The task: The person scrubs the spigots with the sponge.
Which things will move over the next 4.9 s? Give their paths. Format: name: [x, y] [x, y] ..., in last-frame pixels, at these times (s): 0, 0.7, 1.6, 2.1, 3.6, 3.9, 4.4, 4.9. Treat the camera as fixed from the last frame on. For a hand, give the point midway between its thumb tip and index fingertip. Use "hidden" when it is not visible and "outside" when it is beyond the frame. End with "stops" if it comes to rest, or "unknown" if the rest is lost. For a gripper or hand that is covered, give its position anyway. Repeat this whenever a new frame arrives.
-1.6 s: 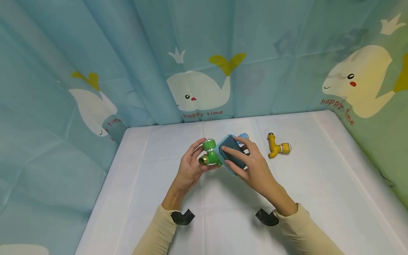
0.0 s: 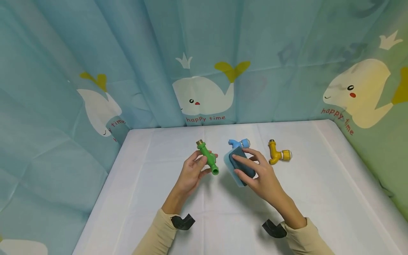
green spigot: [208, 157] [211, 161] [214, 157] [217, 161] [220, 163] [223, 170] [224, 175] [222, 171]
blue sponge with dark handle: [238, 166] [235, 165] [228, 162] [235, 153] [235, 150] [237, 154] [244, 159] [235, 153]
left hand: [209, 154] [207, 152] [217, 161] [218, 160] [221, 163] [225, 171] [224, 178] [223, 171]
right hand: [235, 166] [231, 164] [225, 170] [228, 166] [230, 157] [234, 148] [236, 153] [231, 154]

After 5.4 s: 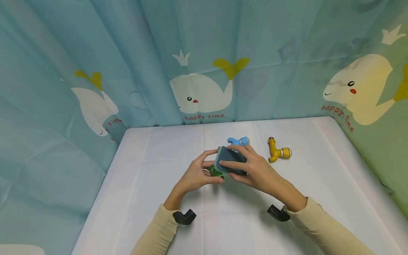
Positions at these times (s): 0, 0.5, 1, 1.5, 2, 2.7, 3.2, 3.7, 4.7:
green spigot: [215, 172] [215, 160] [212, 152] [215, 155] [216, 160] [216, 164] [215, 159] [211, 152] [210, 149]
left hand: [220, 166] [216, 161] [213, 154] [214, 158] [215, 164] [217, 166] [215, 162] [212, 158] [210, 152]
right hand: [226, 172] [227, 173] [226, 170] [226, 168] [230, 165] [230, 166] [230, 168] [225, 165] [222, 162]

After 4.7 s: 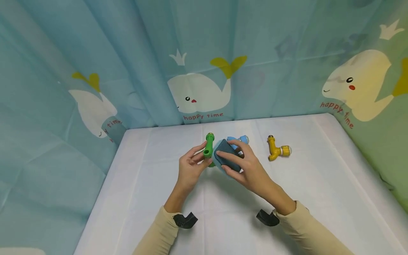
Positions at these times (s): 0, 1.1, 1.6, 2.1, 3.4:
blue sponge with dark handle: [228, 157] [263, 152] [293, 159] [308, 159] [311, 144]
left hand: [209, 152] [207, 148] [208, 144] [210, 144] [184, 151]
right hand: [221, 161] [260, 153] [291, 158] [308, 157] [308, 140]

